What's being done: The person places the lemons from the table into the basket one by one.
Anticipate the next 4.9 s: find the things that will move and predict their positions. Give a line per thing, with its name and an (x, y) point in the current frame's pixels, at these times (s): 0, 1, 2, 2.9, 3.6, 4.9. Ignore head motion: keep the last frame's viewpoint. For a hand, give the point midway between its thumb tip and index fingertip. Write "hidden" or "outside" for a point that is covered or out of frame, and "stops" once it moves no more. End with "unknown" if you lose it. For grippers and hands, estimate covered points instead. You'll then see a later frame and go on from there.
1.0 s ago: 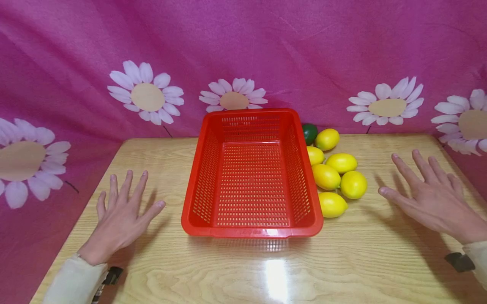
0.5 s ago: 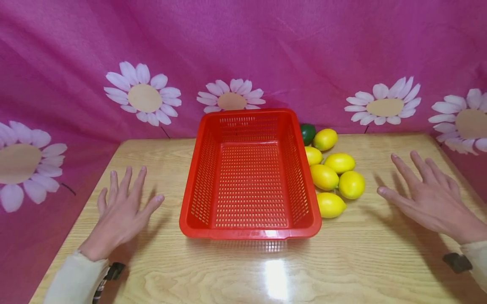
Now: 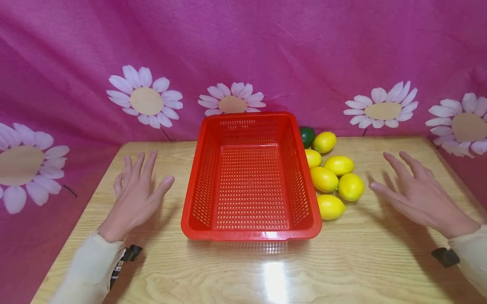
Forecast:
yellow lemon: (351, 187) (351, 187) (351, 187) (352, 186) (356, 185) (368, 171)
left hand: (170, 164) (200, 137) (205, 152) (206, 159) stops
right hand: (375, 167) (359, 170) (347, 177) (342, 185) (348, 182) (355, 169)

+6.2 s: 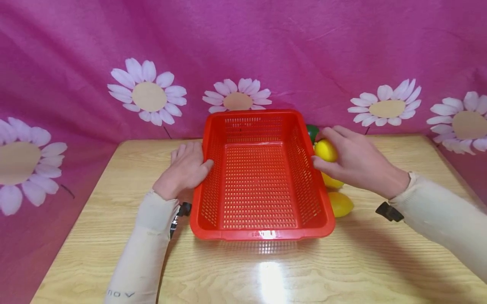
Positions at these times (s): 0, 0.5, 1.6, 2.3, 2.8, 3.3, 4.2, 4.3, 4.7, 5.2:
yellow lemon: (326, 152) (305, 153) (282, 179) (276, 200) (275, 209) (277, 213) (283, 212) stops
right hand: (316, 152) (297, 154) (274, 183) (269, 204) (269, 215) (274, 218) (283, 206) (285, 205) (292, 196) (304, 186)

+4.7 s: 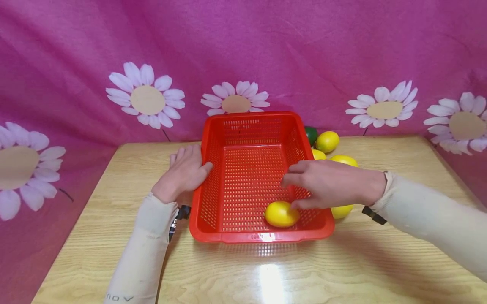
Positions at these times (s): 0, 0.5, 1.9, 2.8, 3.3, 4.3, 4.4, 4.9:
right hand: (291, 198) (302, 187) (325, 191) (316, 205) (312, 211) (311, 213) (311, 213) (317, 208)

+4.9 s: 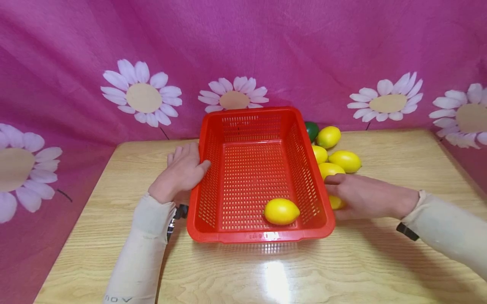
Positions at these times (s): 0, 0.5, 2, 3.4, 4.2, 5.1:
yellow lemon: (336, 201) (342, 191) (331, 169) (289, 175) (278, 182) (273, 186)
right hand: (317, 206) (332, 197) (317, 179) (281, 181) (271, 190) (264, 192)

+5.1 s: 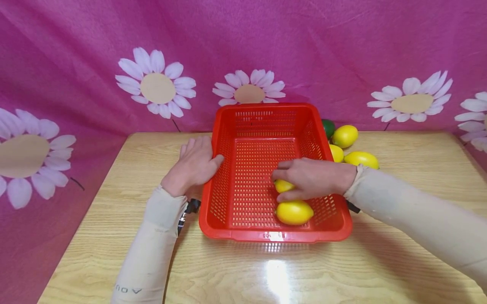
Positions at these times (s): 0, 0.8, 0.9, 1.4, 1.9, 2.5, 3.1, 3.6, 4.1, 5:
right hand: (278, 190) (280, 194) (280, 194) (288, 191) (300, 182) (314, 172) (331, 167) (338, 167) (341, 167) (337, 169)

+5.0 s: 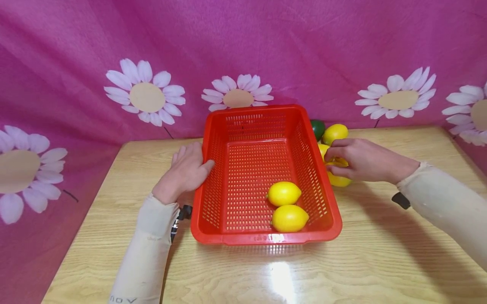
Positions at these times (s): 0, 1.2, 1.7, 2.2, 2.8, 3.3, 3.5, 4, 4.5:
yellow lemon: (339, 176) (339, 176) (334, 181) (336, 188) (336, 193) hidden hidden hidden hidden
right hand: (327, 168) (321, 177) (320, 184) (318, 188) (317, 191) (313, 193) stops

